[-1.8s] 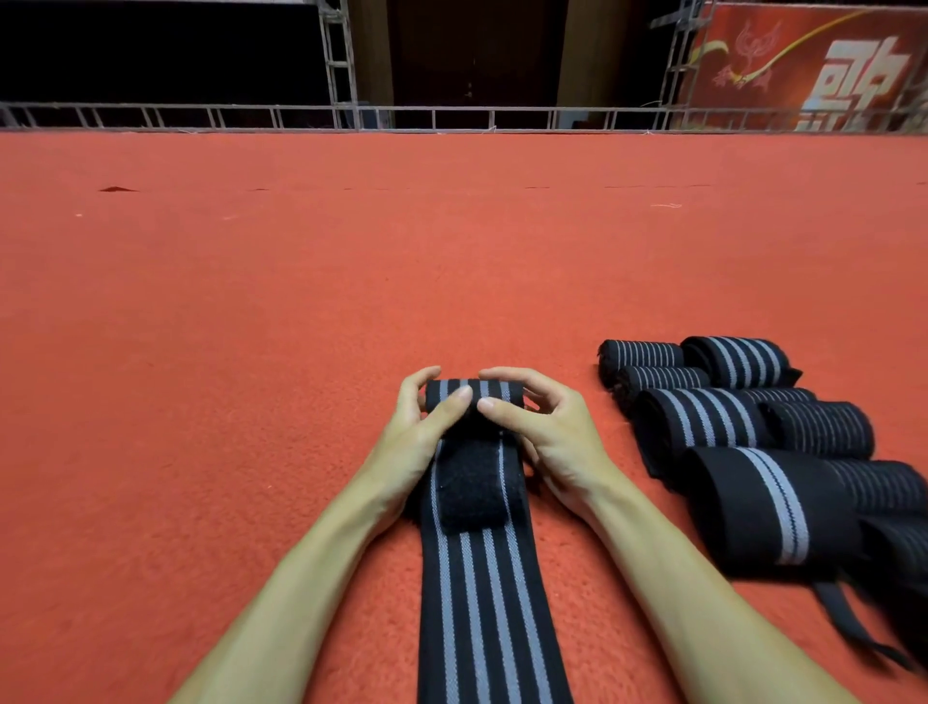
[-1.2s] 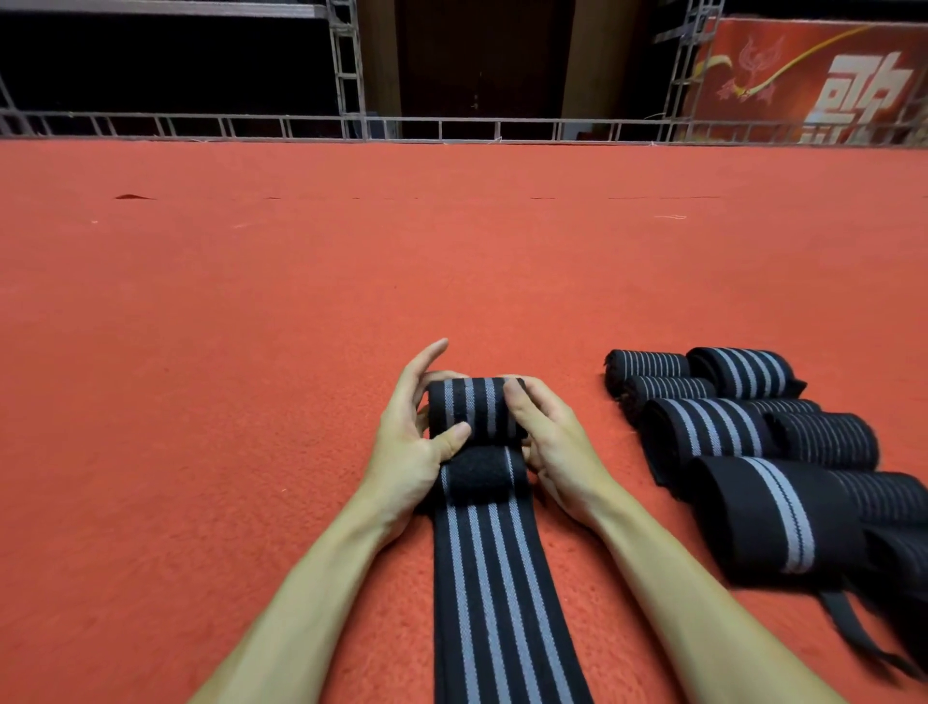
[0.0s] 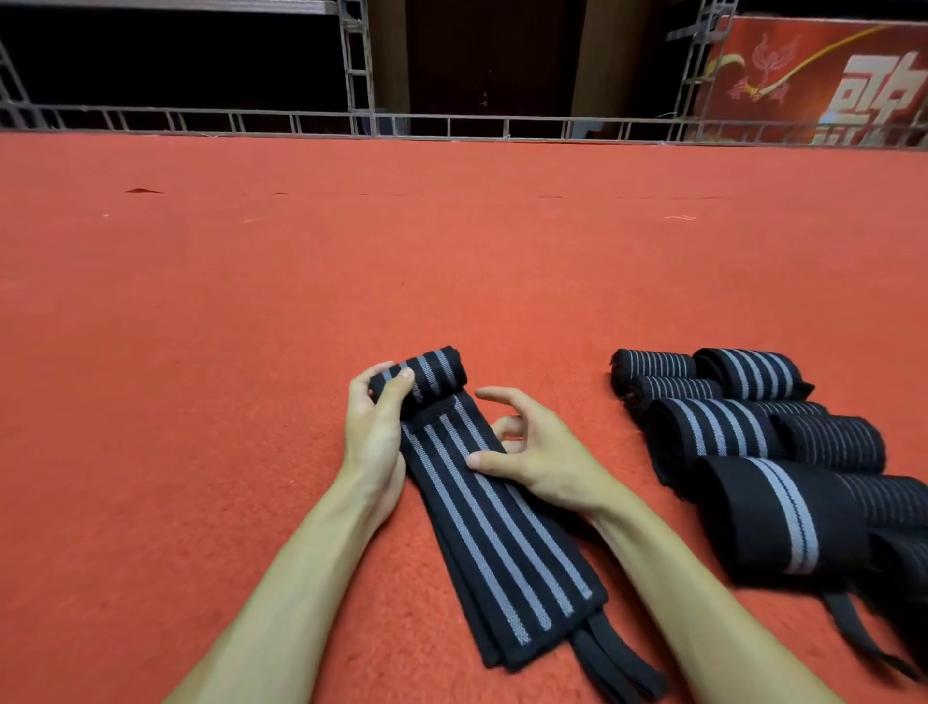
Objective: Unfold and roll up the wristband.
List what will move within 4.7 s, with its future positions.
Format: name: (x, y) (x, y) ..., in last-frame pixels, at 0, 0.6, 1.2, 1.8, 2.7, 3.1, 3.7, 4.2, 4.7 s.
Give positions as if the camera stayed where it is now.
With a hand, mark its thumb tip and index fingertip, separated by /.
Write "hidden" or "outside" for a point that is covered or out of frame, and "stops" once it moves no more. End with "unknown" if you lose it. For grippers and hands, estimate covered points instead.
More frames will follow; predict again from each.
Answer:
black wristband with four wide grey stripes: (471, 486) (504, 488) (495, 472) (497, 459) (497, 419) (499, 412) (487, 410) (598, 483) (617, 513)
black wristband with double grey stripe: (780, 518) (780, 518) (780, 518) (780, 518) (780, 518) (780, 518) (780, 518) (780, 518) (782, 540)
left hand: (410, 370)/(400, 362) (477, 428)/(469, 351) (471, 379)/(472, 382) (492, 437)/(480, 372) (499, 439)/(473, 376) (470, 439)/(481, 368) (489, 426)/(459, 388) (620, 507)/(557, 430) (619, 538)/(584, 479)
right hand: (466, 462)/(471, 395) (496, 381)/(493, 365) (491, 427)/(507, 376) (505, 382)/(494, 373) (528, 370)/(509, 354) (511, 390)/(507, 384) (490, 430)/(506, 366) (757, 478)/(750, 432) (788, 575)/(761, 468)

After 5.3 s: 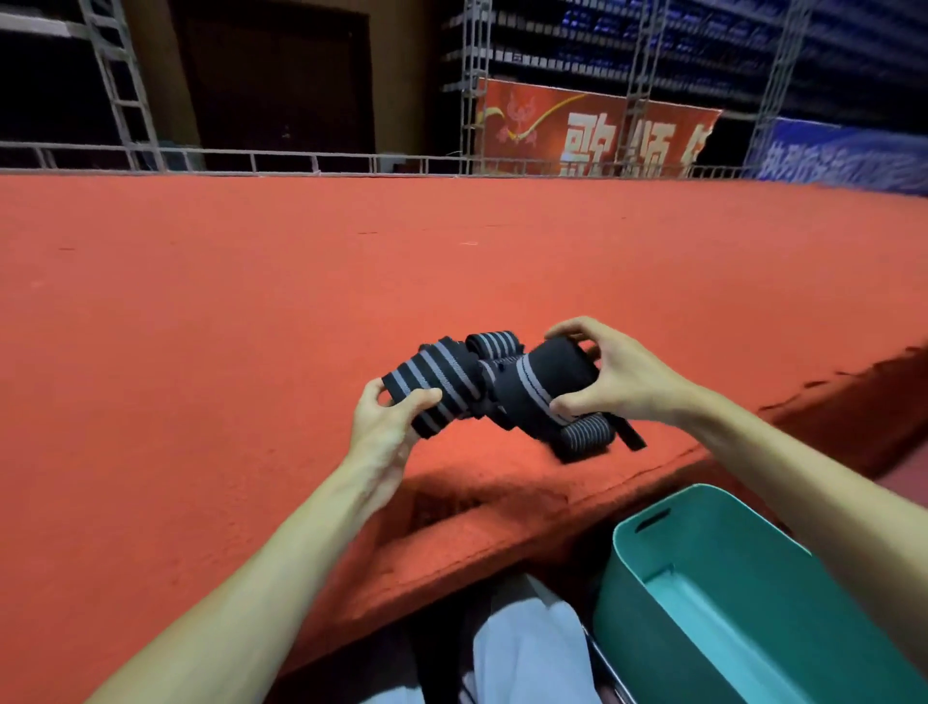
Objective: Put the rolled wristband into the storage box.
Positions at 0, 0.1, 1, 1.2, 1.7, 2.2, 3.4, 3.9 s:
black wristband with four wide grey stripes: (435, 386) (496, 387) (733, 487) (728, 490) (728, 515) (795, 567) (763, 657) (791, 677)
black wristband with double grey stripe: (547, 385) (612, 405) (681, 598) (684, 591) (699, 603) stops
left hand: (446, 396)/(416, 380) (512, 400)/(471, 377) (707, 499)/(675, 469) (706, 510)/(673, 473) (726, 529)/(678, 494) (793, 583)/(725, 537) (731, 546)/(741, 545) (617, 447)/(635, 453)
right hand: (555, 406)/(544, 342) (616, 418)/(614, 361) (682, 580)/(688, 589) (684, 579)/(692, 586) (732, 507)/(706, 522) (785, 571)/(760, 542) (778, 626)/(771, 620) (680, 461)/(666, 456)

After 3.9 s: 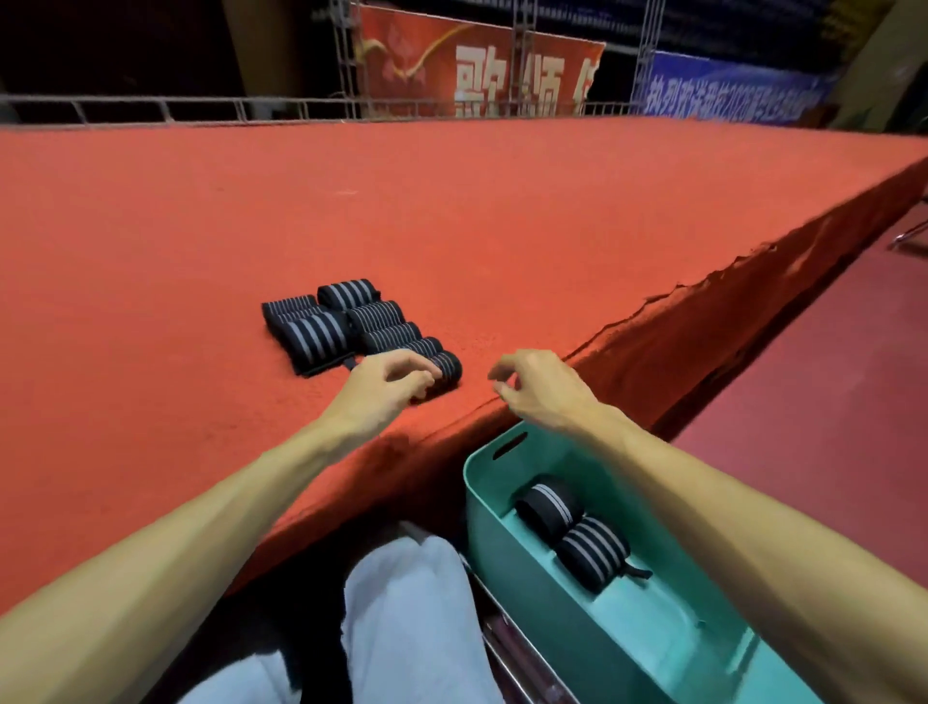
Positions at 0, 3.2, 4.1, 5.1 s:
large black wristband with wide grey stripes: (315, 340) (482, 378) (580, 446) (659, 591)
black pinstriped wristband: (297, 315) (574, 453) (615, 583) (616, 575)
left hand: (427, 376)/(441, 378) (495, 386)/(455, 350) (586, 453)/(561, 421) (625, 539)/(622, 522)
right hand: (499, 380)/(491, 378) (590, 459)/(575, 426) (636, 566)/(639, 553) (679, 587)/(650, 544)

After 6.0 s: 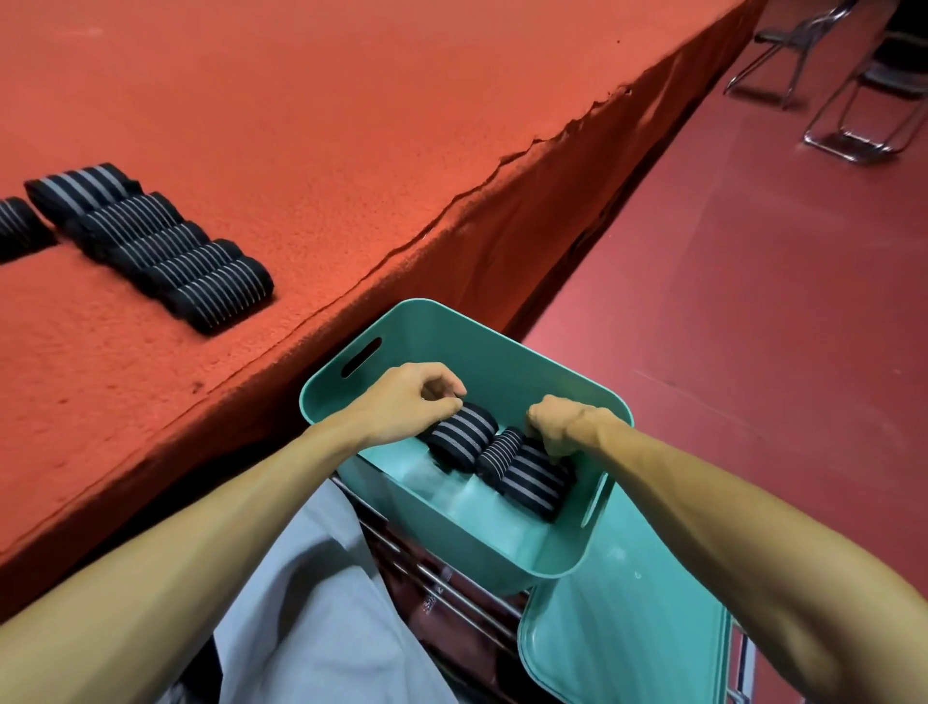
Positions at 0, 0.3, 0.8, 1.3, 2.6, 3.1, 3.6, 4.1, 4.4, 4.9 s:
black pinstriped wristband: (222, 295) (222, 295) (222, 295) (236, 295) (108, 286) (243, 293) (248, 296) (366, 327) (402, 384) (402, 458)
black pinstriped wristband: (191, 267) (191, 267) (191, 267) (191, 267) (322, 279) (375, 429) (371, 440) stops
left hand: (459, 401)/(465, 398) (414, 365)/(423, 361) (147, 300)/(156, 275) (234, 312)/(214, 261) (116, 299)/(67, 281) (249, 309)/(221, 285) (252, 312)/(223, 285) (362, 344)/(347, 309) (392, 388)/(388, 357) (280, 308)/(288, 305)
right hand: (555, 444)/(541, 437) (475, 395)/(470, 381) (232, 247)/(228, 248) (255, 238)/(246, 236) (309, 278)/(338, 243) (374, 432)/(376, 408) (380, 413)/(384, 412) (383, 319)/(372, 292) (424, 385)/(411, 355) (394, 451)/(399, 423)

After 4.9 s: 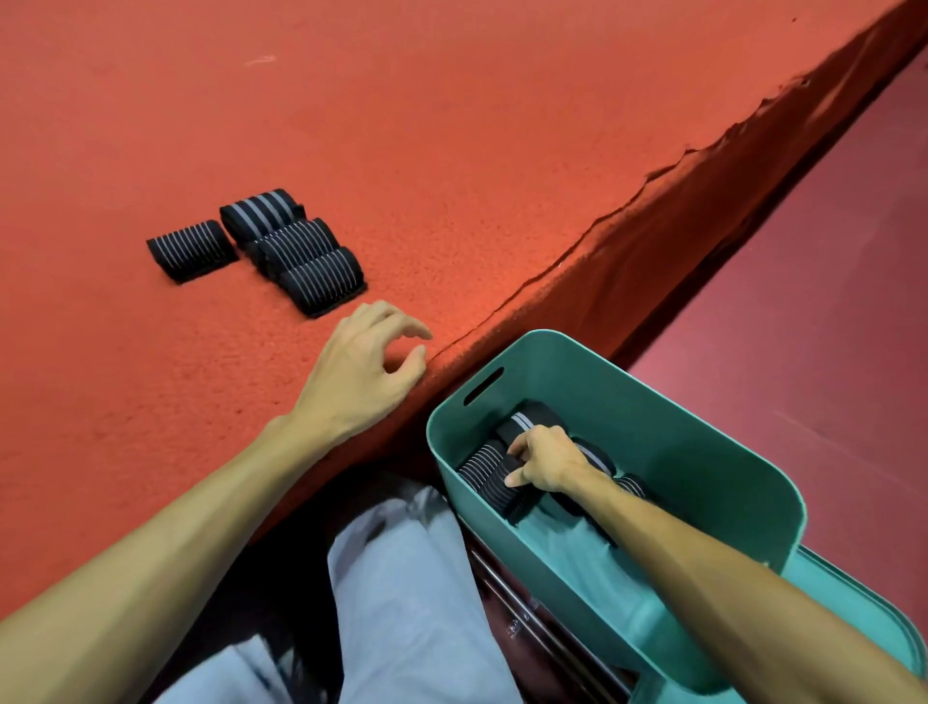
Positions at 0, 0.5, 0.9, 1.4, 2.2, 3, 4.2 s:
black pinstriped wristband: (322, 280) (322, 280) (322, 280) (322, 276) (199, 317) (208, 319) (463, 367)
black pinstriped wristband: (297, 248) (297, 248) (297, 248) (297, 248) (296, 255) (303, 273) (569, 500)
left hand: (424, 346)/(429, 340) (400, 355)/(410, 347) (337, 345)/(347, 330) (318, 282)/(301, 253) (209, 325)/(183, 317) (221, 326)/(195, 316) (468, 374)/(449, 360)
right hand: (505, 483)/(511, 453) (534, 454)/(533, 453) (455, 305)/(450, 306) (366, 255)/(350, 250) (310, 271)/(293, 222) (304, 270)/(308, 259) (565, 493)/(573, 461)

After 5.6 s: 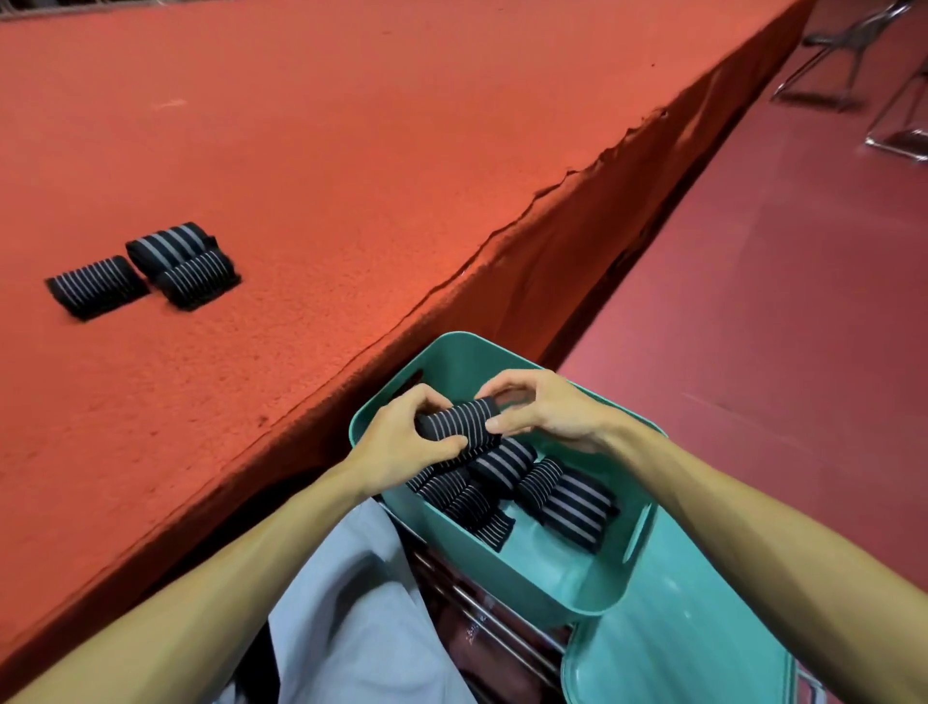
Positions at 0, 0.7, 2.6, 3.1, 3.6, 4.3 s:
black pinstriped wristband: (458, 428) (500, 529) hidden hidden (496, 528) (496, 528)
black pinstriped wristband: (197, 277) (197, 277) (202, 281) (196, 295) (431, 378) (534, 558)
black pinstriped wristband: (96, 286) (96, 286) (104, 280) (187, 304) (322, 344) (453, 396)
left hand: (464, 442)/(450, 417) (434, 426)/(443, 414) (122, 282)/(99, 284) unknown
right hand: (491, 431)/(480, 403) (507, 524)/(495, 501) (224, 282)/(206, 258) (212, 302)/(208, 274) (438, 378)/(447, 345) (528, 553)/(535, 533)

